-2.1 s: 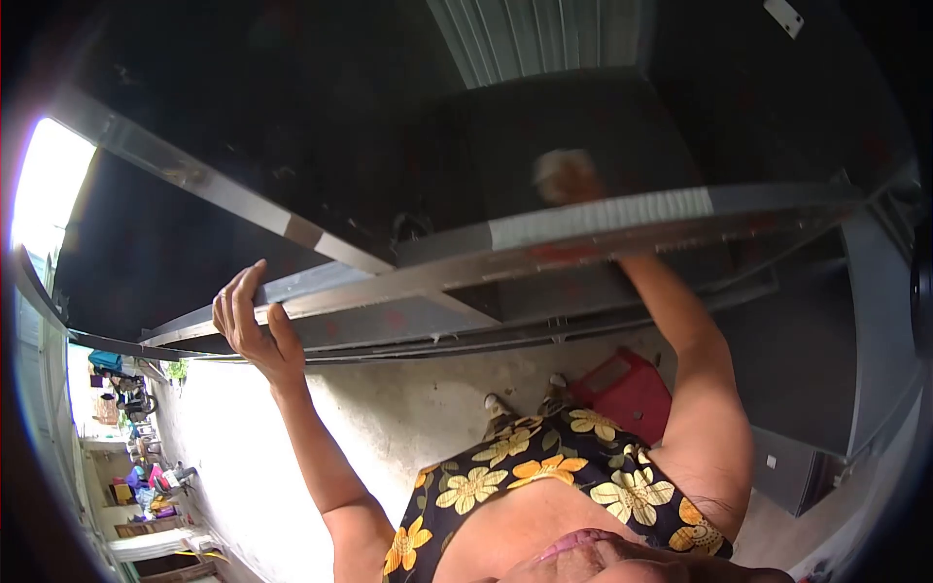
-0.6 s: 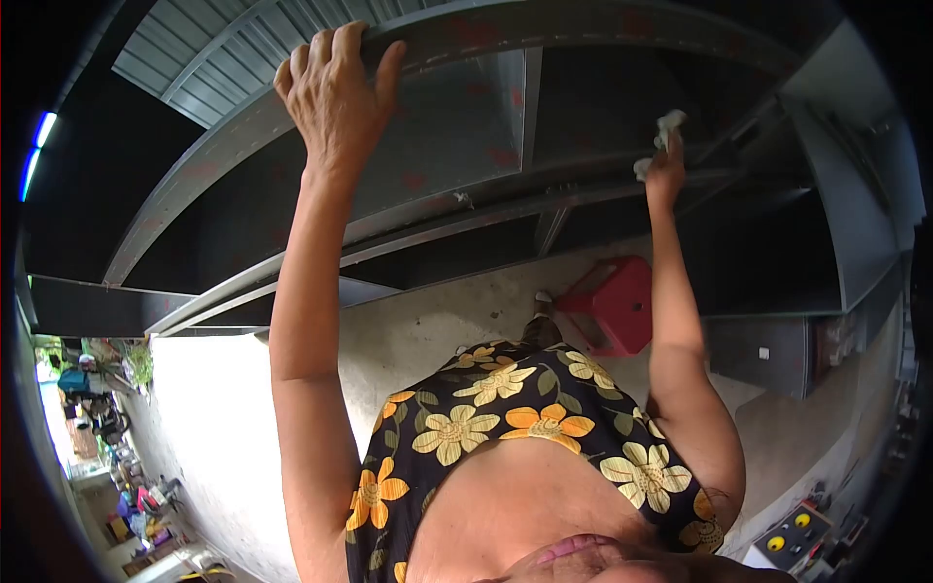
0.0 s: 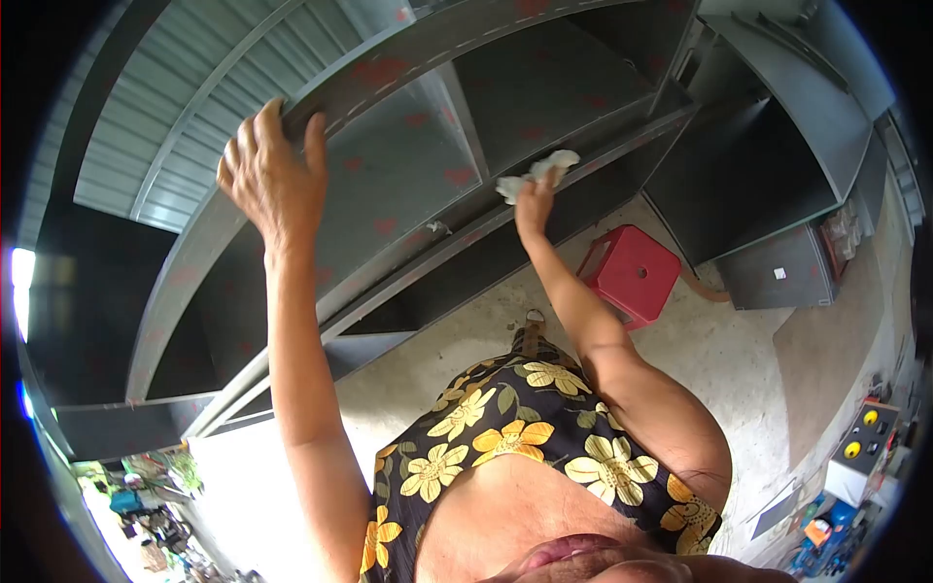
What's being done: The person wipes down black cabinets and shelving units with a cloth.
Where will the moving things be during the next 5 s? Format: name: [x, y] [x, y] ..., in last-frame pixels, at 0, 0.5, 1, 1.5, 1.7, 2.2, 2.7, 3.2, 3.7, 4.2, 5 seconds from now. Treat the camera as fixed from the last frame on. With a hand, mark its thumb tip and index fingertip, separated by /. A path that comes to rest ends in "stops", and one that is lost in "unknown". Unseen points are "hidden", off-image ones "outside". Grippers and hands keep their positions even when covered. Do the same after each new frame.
white cleaning cloth: [536, 173] [653, 119] [635, 139] [679, 129] [536, 194] [391, 198] [312, 166] [333, 84] [367, 70] [400, 94] [482, 161]
left hand: [314, 117]/[277, 100] [304, 130]/[266, 112] [295, 135]/[257, 118] [303, 144]/[262, 121] [274, 175]/[229, 132] [161, 288]/[144, 277] [157, 294]/[156, 284] [151, 298]/[160, 288] [167, 285]/[173, 276] [192, 251]/[186, 250] [228, 249]/[218, 254]
right hand: [523, 187]/[537, 167] [651, 122]/[665, 110] [618, 161]/[619, 147] [673, 131]/[679, 134] [552, 196]/[558, 185] [397, 241]/[389, 215] [322, 205]/[312, 176] [329, 111]/[334, 92] [358, 95]/[373, 74] [442, 143]/[441, 124] [469, 188]/[471, 165]

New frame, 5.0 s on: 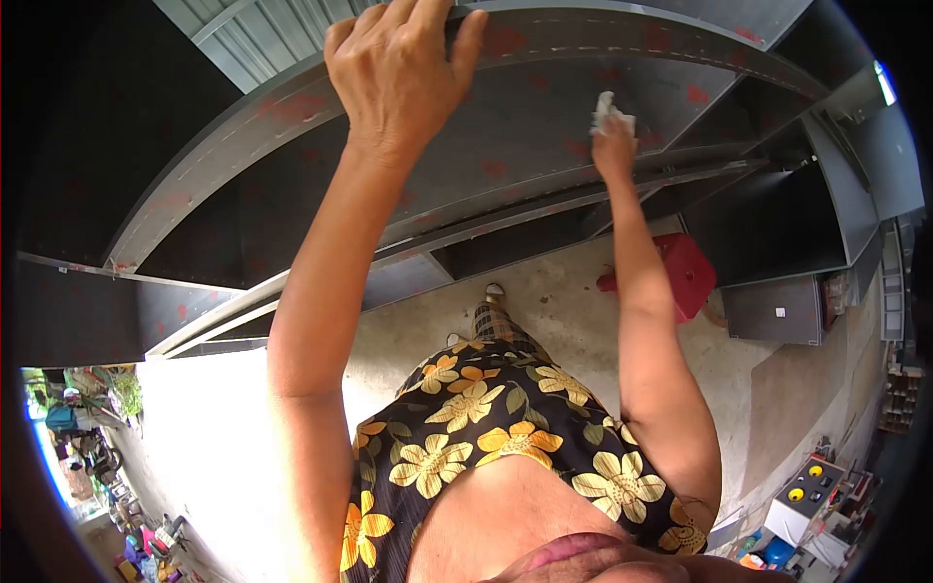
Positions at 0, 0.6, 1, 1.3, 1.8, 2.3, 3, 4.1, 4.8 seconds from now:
white cleaning cloth: [611, 117] [613, 108] [415, 87] [543, 22] [377, 49] [323, 75] [543, 104] [479, 158] [677, 138]
left hand: [480, 14]/[445, 15] [461, 24]/[436, 9] [443, 27]/[410, 9] [450, 13]/[409, 11] [444, 7]/[405, 9] [436, 18]/outside [300, 372]/[294, 362] [293, 286]/[296, 273] [329, 252]/[335, 237]
right hand: [589, 135]/[598, 116] [555, 93]/[572, 77] [432, 102]/[435, 77] [507, 31]/[531, 20] [385, 74]/[388, 52] [312, 117]/[318, 81] [503, 108]/[531, 83] [455, 171]/[489, 154] [688, 124]/[679, 124]

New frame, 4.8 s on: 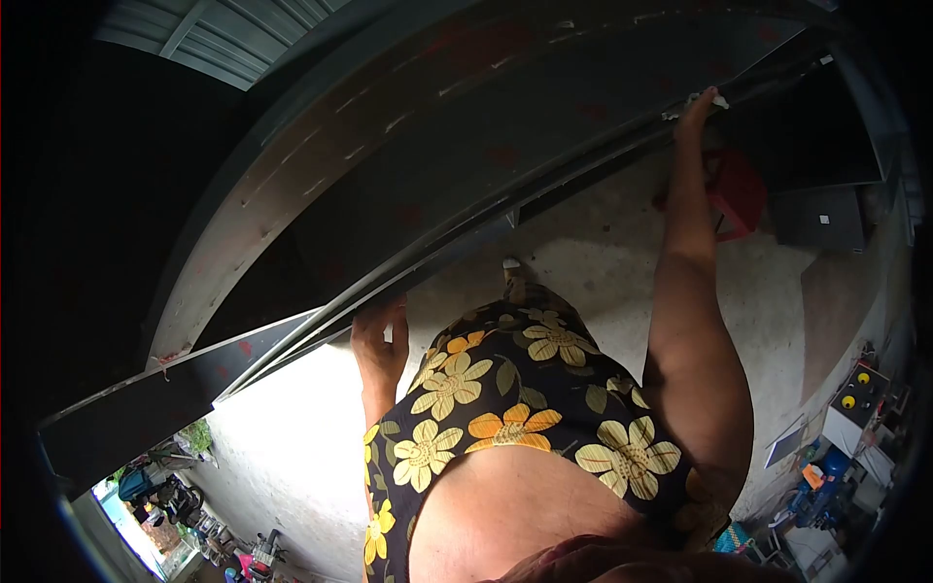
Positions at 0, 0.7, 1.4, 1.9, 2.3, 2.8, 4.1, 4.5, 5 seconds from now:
white cleaning cloth: [698, 103] [415, 246] [502, 123] [488, 66] [477, 28] hidden [363, 234] [331, 176] [321, 163]
left hand: [398, 313]/[401, 300] [326, 382]/[326, 377] [328, 396]/[327, 392] [326, 391]/[324, 386] [323, 385]/[320, 379] [317, 400]/[314, 393] [243, 444]/[233, 441] [170, 430]/[154, 459] [155, 430]/[155, 441]
right hand: [709, 92]/[697, 85] [360, 272]/[404, 237] [468, 156]/[492, 132] [434, 172]/[433, 143] [447, 63]/[458, 31] [282, 125]/[269, 100] [348, 269]/[366, 238] [320, 219]/[339, 176] [314, 216]/[330, 166]

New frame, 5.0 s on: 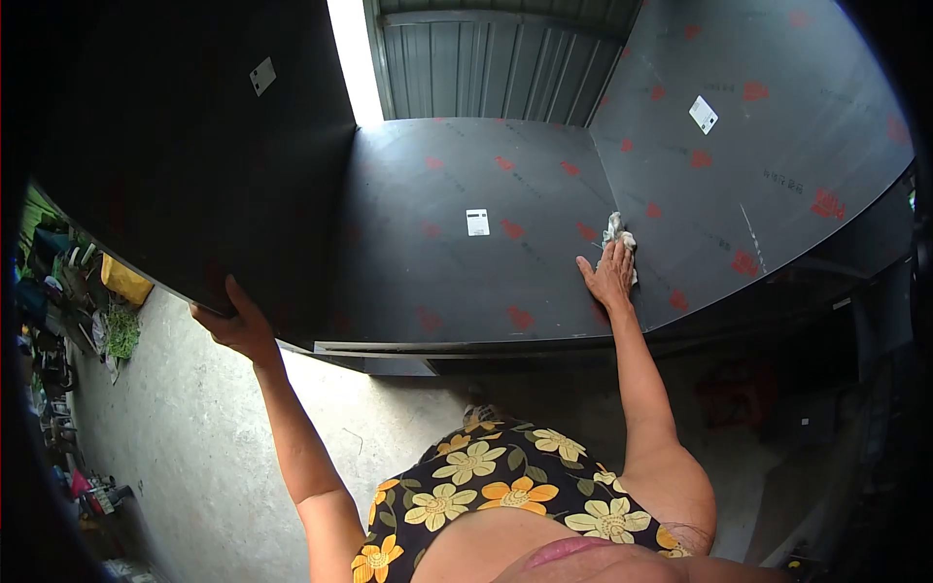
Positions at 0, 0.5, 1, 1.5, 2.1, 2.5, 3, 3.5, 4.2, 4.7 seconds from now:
white cleaning cloth: [618, 235] [601, 201] [575, 135] [425, 134] [547, 154] [427, 124] [351, 160] [378, 149] [322, 331] [340, 267]
left hand: [230, 276]/[200, 288] [224, 279]/[201, 296] [215, 284]/[185, 306] [216, 282]/[185, 301] [221, 287]/[183, 305] [225, 284]/[186, 295] [228, 278]/[186, 292] [226, 276]/[197, 283] [260, 327]/[213, 309] [273, 432]/[255, 421]
right hand: [581, 260]/[614, 240] [569, 222]/[598, 204] [549, 147]/[573, 138] [416, 151]/[422, 136] [521, 176]/[537, 158] [411, 152]/[423, 129] [355, 188]/[346, 173] [388, 171]/[378, 159] [334, 361]/[315, 349] [357, 292]/[337, 273]

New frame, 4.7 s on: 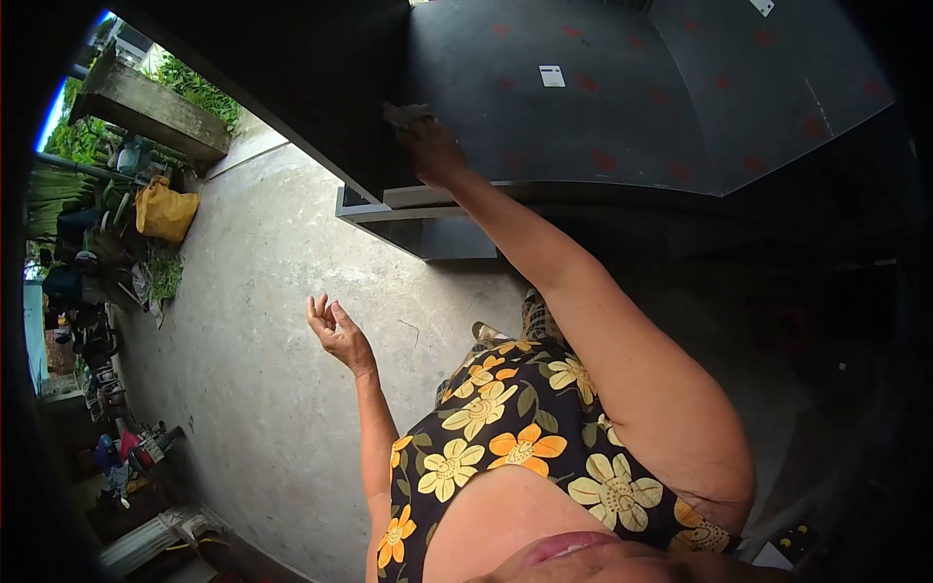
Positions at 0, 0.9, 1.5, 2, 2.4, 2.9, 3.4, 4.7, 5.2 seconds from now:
white cleaning cloth: [407, 117] [635, 143] [760, 202] hidden hidden hidden hidden hidden hidden
left hand: [333, 306]/[311, 298] [392, 291]/[388, 276] [492, 264]/[494, 253] [554, 267]/[556, 260] [566, 273]/[569, 267] [524, 285]/[525, 279] [448, 327]/[454, 321] unknown
right hand: [426, 141]/[403, 123] [659, 177]/[653, 159] [765, 226]/[764, 213] unknown

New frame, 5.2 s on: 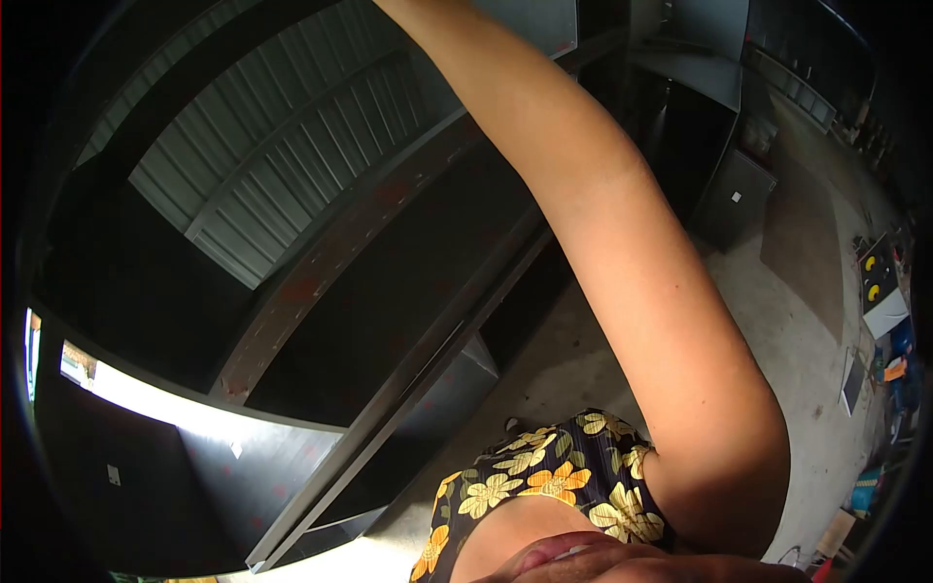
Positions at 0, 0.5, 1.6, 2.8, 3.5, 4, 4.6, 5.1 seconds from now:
white cleaning cloth: hidden hidden [589, 196] [713, 383] [772, 412] [803, 406] [849, 337] [837, 269]

